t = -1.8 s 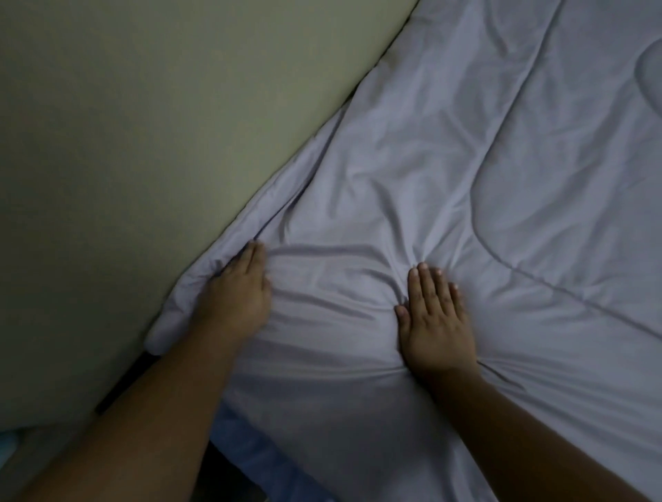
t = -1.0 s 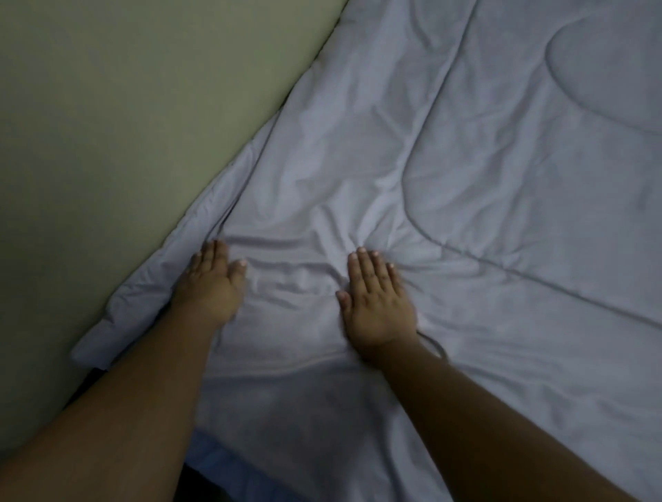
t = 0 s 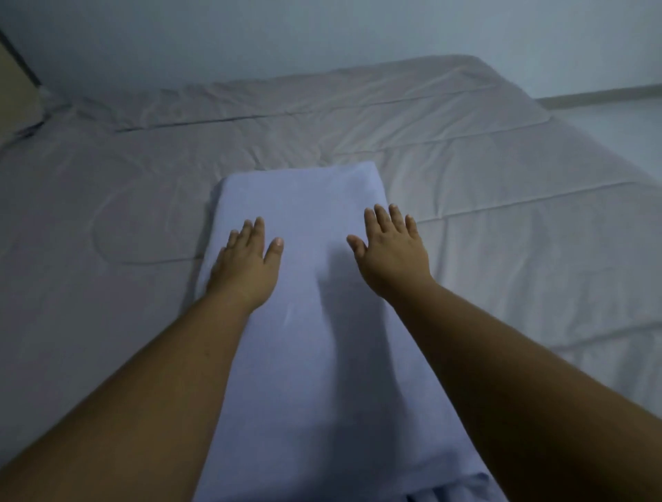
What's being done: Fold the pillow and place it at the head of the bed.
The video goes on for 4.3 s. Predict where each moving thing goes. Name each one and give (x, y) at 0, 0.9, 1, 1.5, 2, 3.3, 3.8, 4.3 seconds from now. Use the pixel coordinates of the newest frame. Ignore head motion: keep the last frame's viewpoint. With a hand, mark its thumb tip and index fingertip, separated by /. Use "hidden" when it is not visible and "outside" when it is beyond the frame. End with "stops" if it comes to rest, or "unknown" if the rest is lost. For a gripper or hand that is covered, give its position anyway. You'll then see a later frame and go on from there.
lavender pillow: (323, 321) (313, 316) (313, 321) (315, 397) outside outside outside outside
left hand: (277, 238)/(257, 217) (232, 242)/(202, 260) (236, 240)/(211, 258) (230, 292)/(214, 311) (192, 481)/(164, 500) (228, 381)/(205, 346) outside/(193, 452) outside
right hand: (353, 235)/(371, 207) (372, 238)/(375, 233) (372, 239)/(375, 236) (382, 289)/(388, 287) (421, 461)/(428, 431) (368, 360)/(385, 328) (422, 487)/(457, 445) outside/(488, 487)

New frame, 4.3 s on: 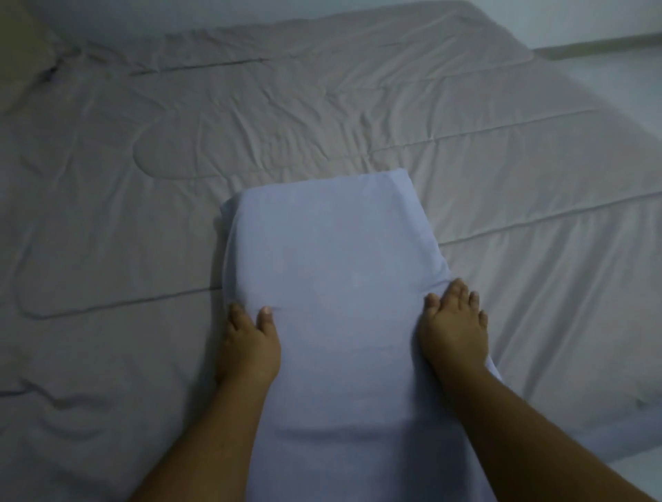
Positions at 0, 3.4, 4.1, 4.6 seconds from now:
lavender pillow: (350, 352) outside outside outside
left hand: (262, 310)/(231, 308) outside outside outside
right hand: (435, 296)/(459, 283) outside outside outside

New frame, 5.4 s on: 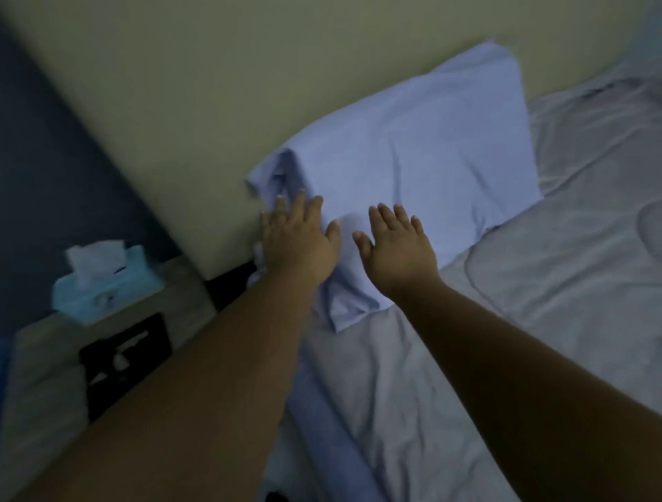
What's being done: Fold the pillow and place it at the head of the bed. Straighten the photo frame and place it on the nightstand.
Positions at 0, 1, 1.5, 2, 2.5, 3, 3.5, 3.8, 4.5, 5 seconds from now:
photo frame with black back: (128, 364) (128, 364) (128, 364) (128, 364) (125, 367) (127, 370) (127, 368) (116, 371) (63, 360) (30, 342)
left hand: (335, 218)/(316, 191) (60, 354)/(34, 359) (83, 371)/(61, 376) (98, 372)/(77, 377) (107, 383)/(76, 394) (108, 389)/(81, 396) (90, 393)/(95, 401) (75, 386)/(86, 390) outside/(28, 376) (24, 381)/(39, 364)
right hand: (359, 231)/(375, 205) (74, 344)/(78, 324) (87, 357)/(88, 344) (107, 366)/(96, 358) (146, 375)/(113, 364) (171, 375)/(120, 368) (174, 372)/(131, 360) (163, 381)/(130, 364) (99, 387)/(101, 359) (38, 386)/(66, 350)

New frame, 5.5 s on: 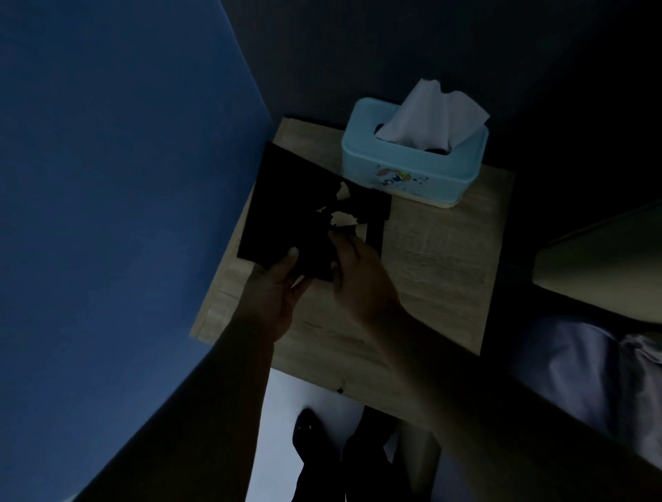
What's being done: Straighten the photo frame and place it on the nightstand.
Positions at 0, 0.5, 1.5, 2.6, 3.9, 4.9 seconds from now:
photo frame with black back: (312, 215) (305, 218) (325, 210) (352, 222) (357, 243) (361, 264)
left hand: (296, 254)/(290, 232) (286, 250)/(281, 231) (291, 238)/(306, 222) (277, 157)/(336, 171) (268, 164)/(309, 174) (305, 193)/(340, 207)
right hand: (335, 264)/(333, 229) (343, 220)/(337, 195) (317, 284)/(330, 223) (405, 263)/(395, 237) (398, 268)/(397, 239) (398, 285)/(397, 264)

